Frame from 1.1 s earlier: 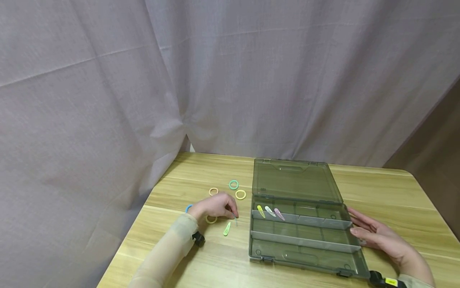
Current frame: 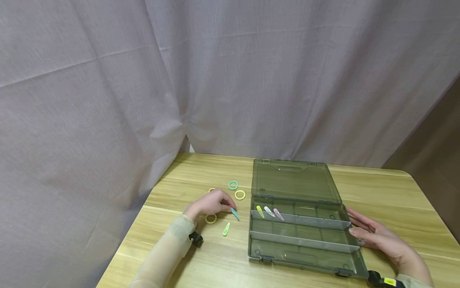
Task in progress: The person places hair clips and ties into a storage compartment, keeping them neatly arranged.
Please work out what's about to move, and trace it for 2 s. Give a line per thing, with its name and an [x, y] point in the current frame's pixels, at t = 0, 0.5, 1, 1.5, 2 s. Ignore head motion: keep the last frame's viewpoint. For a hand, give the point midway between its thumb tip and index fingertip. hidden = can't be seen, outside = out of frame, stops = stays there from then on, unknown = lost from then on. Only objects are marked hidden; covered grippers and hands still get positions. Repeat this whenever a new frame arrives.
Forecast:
blue hair clip: [235, 214] [234, 212] [238, 203] [254, 201] [268, 201]
left hand: [242, 209] [240, 207] [244, 198] [259, 196] [272, 197]

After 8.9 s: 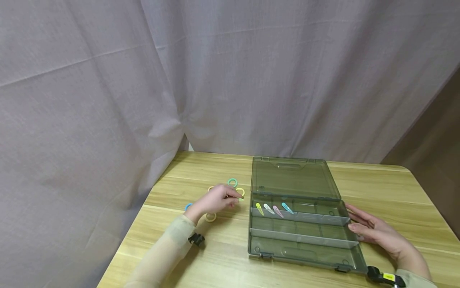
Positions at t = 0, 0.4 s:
green hair clip: [242, 199] [257, 197]
left hand: [248, 199] [263, 195]

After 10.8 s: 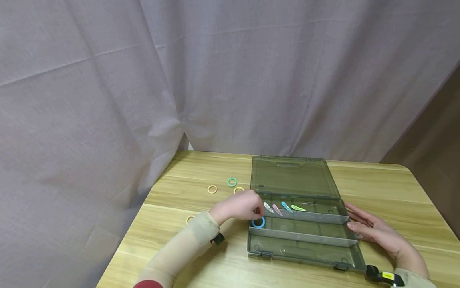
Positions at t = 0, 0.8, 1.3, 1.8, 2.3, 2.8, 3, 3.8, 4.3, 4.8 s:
orange hair tie: [190, 220] [190, 220] [190, 220] [190, 220] [190, 220] [190, 220] [191, 221] [189, 221] [194, 216] [222, 211]
left hand: [267, 216] [267, 217] [267, 217] [266, 214] [232, 205] [206, 213] [202, 216] [199, 216] [204, 211] [231, 206]

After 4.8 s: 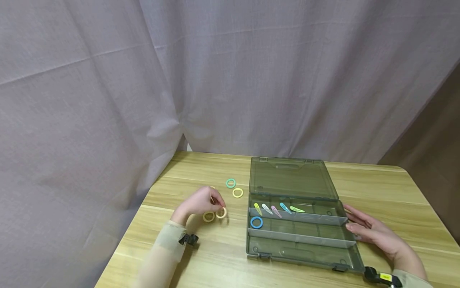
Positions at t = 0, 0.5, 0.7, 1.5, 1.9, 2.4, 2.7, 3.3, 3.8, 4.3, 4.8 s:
orange hair tie: [221, 212] [253, 217] [261, 221] [269, 226] stops
left hand: [230, 208] [263, 211] [271, 214] [278, 221] [277, 221] [280, 222] [276, 216] [237, 201] [219, 207] [218, 211] [218, 213]

